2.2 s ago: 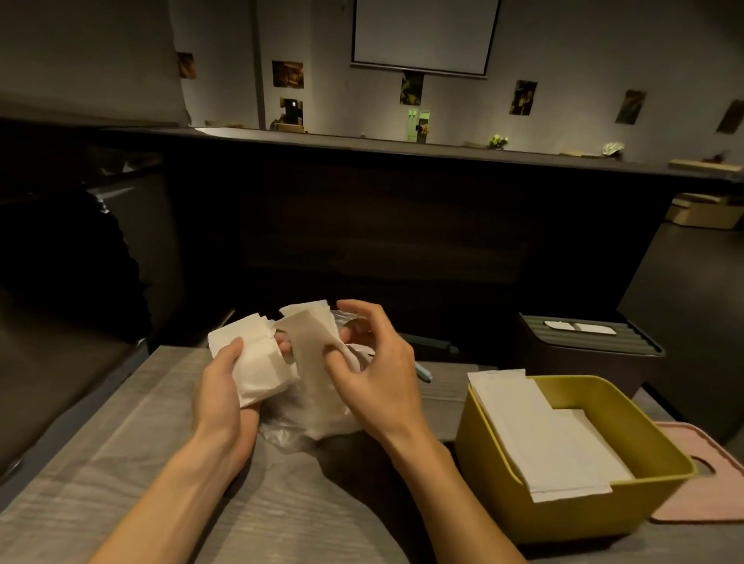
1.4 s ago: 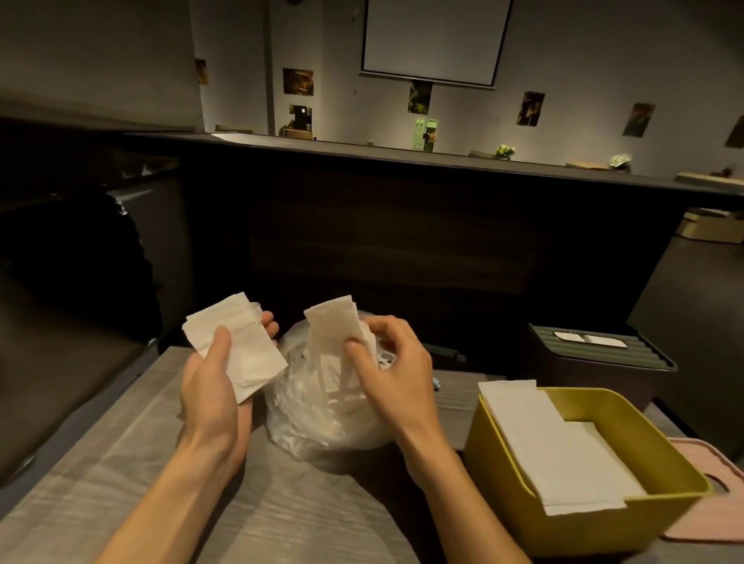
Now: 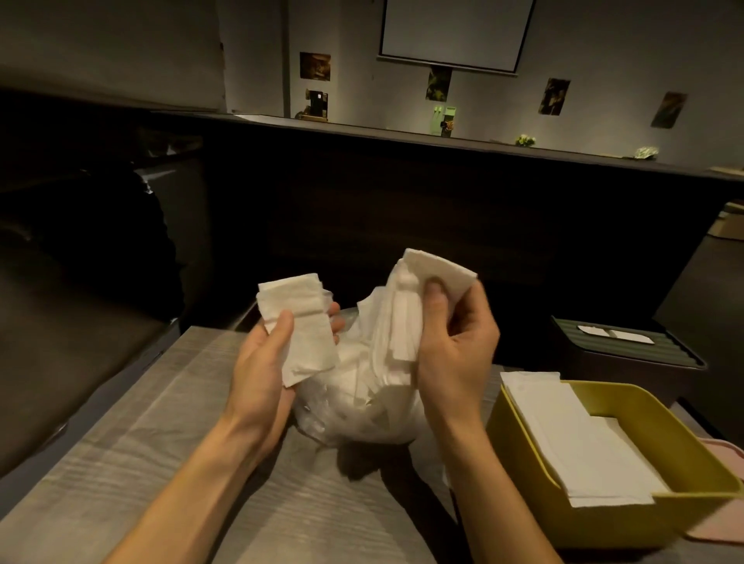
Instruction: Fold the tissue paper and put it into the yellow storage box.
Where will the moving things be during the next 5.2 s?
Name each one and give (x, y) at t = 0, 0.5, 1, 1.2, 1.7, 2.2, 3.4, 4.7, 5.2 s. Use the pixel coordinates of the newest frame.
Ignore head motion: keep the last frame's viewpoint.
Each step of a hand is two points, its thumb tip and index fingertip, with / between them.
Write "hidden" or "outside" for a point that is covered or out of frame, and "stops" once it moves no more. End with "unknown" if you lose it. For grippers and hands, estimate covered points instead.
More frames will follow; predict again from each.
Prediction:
stack of white tissues: (298, 327) (350, 356) (334, 341) (301, 332) (308, 341) (303, 340) (349, 356) (389, 466) (387, 463)
left hand: (291, 313)/(315, 299) (376, 377)/(375, 333) (341, 346)/(349, 313) (314, 343)/(314, 300) (318, 338)/(320, 313) (302, 329)/(320, 316) (323, 323)/(361, 328) (359, 470)/(323, 377) (354, 467)/(340, 385)
right hand: (431, 287)/(426, 281) (384, 304)/(375, 299) (395, 300)/(402, 264) (448, 305)/(439, 280) (374, 370)/(393, 323) (396, 327)/(399, 322) (380, 325)/(390, 293) (413, 469)/(459, 384) (417, 460)/(443, 383)

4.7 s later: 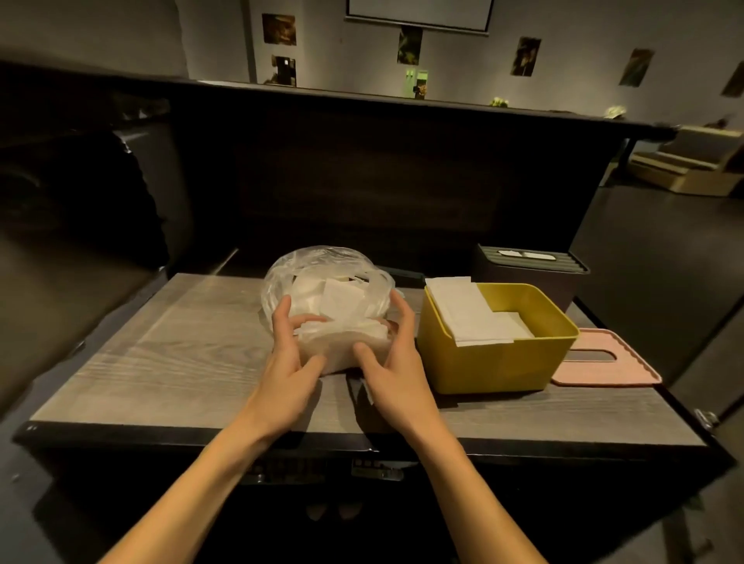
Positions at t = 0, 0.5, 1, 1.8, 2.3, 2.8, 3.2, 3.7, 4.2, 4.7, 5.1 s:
stack of white tissues: (341, 347) (338, 344) (323, 335) (546, 272) (519, 317) (511, 327) (517, 322) stops
stack of white tissues: hidden hidden hidden hidden hidden hidden hidden hidden (322, 293) (319, 276) (335, 233)
left hand: (320, 352)/(287, 286) (315, 350)/(300, 289) (299, 339)/(286, 286) (532, 236)/(539, 238) (524, 286)/(532, 264) (507, 313)/(509, 305) (495, 268)/(500, 263) (330, 280)/(345, 272) (314, 301)/(315, 262) (293, 300)/(305, 254) (299, 246)/(284, 226)
right hand: (359, 347)/(392, 285) (362, 342)/(378, 285) (354, 327)/(350, 304) (565, 286)/(564, 265) (541, 325)/(524, 315) (542, 342)/(522, 329) (541, 261)/(505, 247) (345, 297)/(329, 274) (329, 297)/(329, 273) (337, 275)/(318, 250) (355, 229)/(349, 225)

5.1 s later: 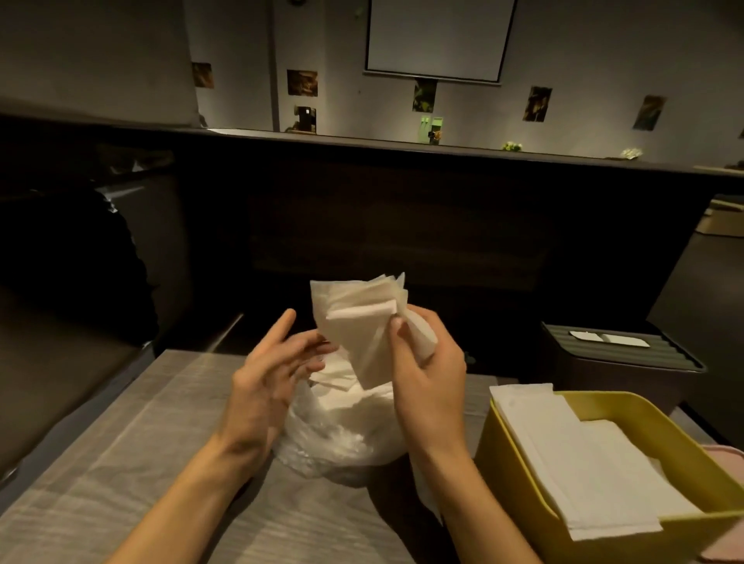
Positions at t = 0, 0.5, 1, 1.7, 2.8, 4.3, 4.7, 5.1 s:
stack of white tissues: (364, 323) (322, 354) (334, 380) (321, 374) (347, 417) (280, 360) (273, 351) (271, 349)
left hand: (316, 343)/(297, 304) (312, 343)/(336, 336) (335, 355)/(343, 346) (319, 345)/(336, 343) (363, 398)/(374, 392) (275, 340)/(300, 332) (265, 329)/(294, 320) (261, 327)/(287, 313)
right hand: (392, 319)/(383, 311) (371, 337)/(393, 315) (363, 362)/(369, 299) (381, 339)/(367, 344) (407, 320)/(409, 299) (338, 400)/(332, 386) (346, 380)/(339, 375) (375, 347)/(369, 337)

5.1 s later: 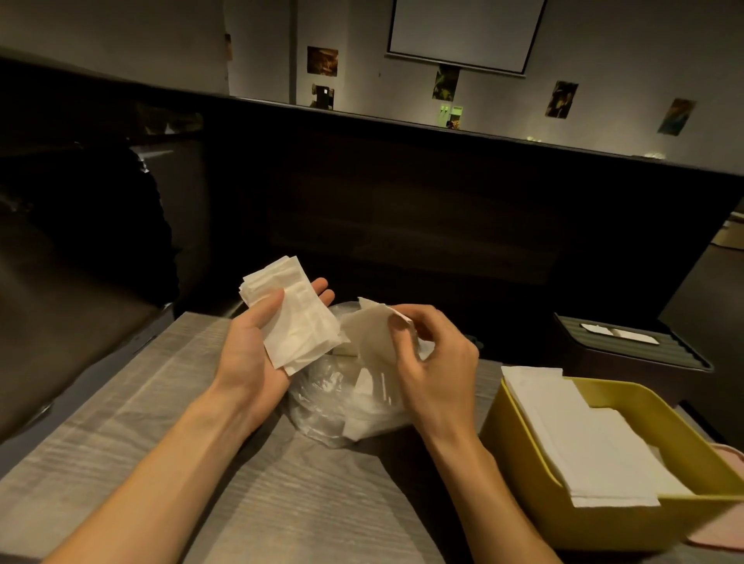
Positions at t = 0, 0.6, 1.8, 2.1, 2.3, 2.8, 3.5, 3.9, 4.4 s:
stack of white tissues: (293, 314) (309, 319) (317, 328) (309, 313) (311, 316) (301, 308) (327, 329) (331, 337) (333, 327)
left hand: (285, 291)/(310, 281) (303, 293)/(325, 286) (342, 321)/(336, 301) (333, 310)/(320, 287) (335, 311)/(323, 291) (323, 303)/(313, 286) (338, 314)/(330, 293) (335, 308)/(335, 293) (328, 311)/(336, 297)
right hand: (394, 319)/(389, 308) (474, 253)/(475, 243) (400, 288)/(387, 294) (338, 322)/(351, 320) (337, 322)/(347, 326) (342, 325)/(345, 328) (353, 322)/(377, 262) (367, 314)/(398, 262) (384, 306)/(380, 300)

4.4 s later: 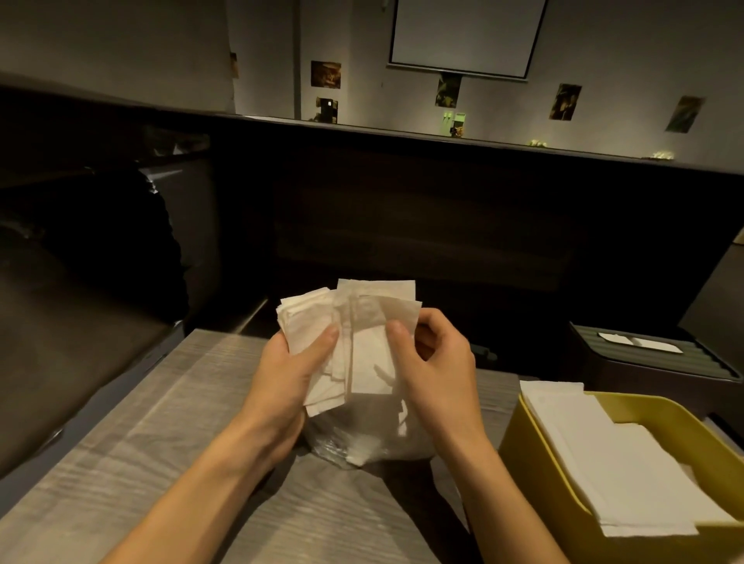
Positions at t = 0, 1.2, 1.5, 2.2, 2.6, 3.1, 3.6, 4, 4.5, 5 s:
stack of white tissues: (343, 344) (341, 343) (344, 343) (345, 353) (411, 467) (420, 482) (417, 485) (413, 477) (413, 410) (707, 412)
left hand: (337, 328)/(345, 313) (344, 327)/(345, 309) (348, 331)/(348, 314) (333, 330)/(376, 323) (377, 476)/(378, 424) (384, 509)/(357, 387) (374, 481)/(344, 377) (399, 486)/(389, 417) (375, 405)/(360, 307) (659, 353)/(645, 278)
right hand: (394, 321)/(390, 315) (386, 316)/(397, 310) (392, 318)/(417, 297) (373, 365)/(401, 321) (447, 473)/(450, 422) (416, 511)/(485, 393) (444, 497)/(484, 393) (439, 479)/(443, 424) (471, 435)/(455, 377) outside/(737, 395)

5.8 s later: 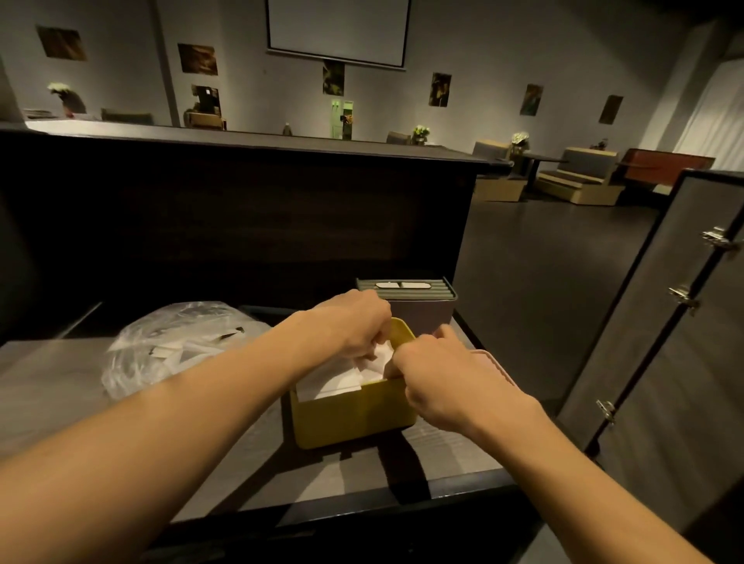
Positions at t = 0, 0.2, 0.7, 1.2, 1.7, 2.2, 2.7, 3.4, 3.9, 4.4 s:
loose white tissues: hidden hidden hidden hidden (189, 352) (190, 303) (185, 311) (206, 297) (171, 323) (160, 342)
left hand: (375, 344)/(380, 341) (371, 345)/(375, 342) (371, 318)/(373, 324) (204, 302)/(207, 311) (167, 368)/(189, 320) (148, 335)/(141, 298) (162, 313)/(185, 304) (62, 284)/(135, 305) (115, 293)/(185, 305) (111, 300)/(175, 299)
right hand: (408, 366)/(385, 366) (403, 375)/(389, 373) (400, 318)/(363, 324) (216, 308)/(191, 308) (198, 355)/(204, 348) (203, 292)/(207, 270) (208, 291)/(198, 300) (207, 292)/(205, 275) (180, 301)/(190, 287) (161, 321)/(163, 307)

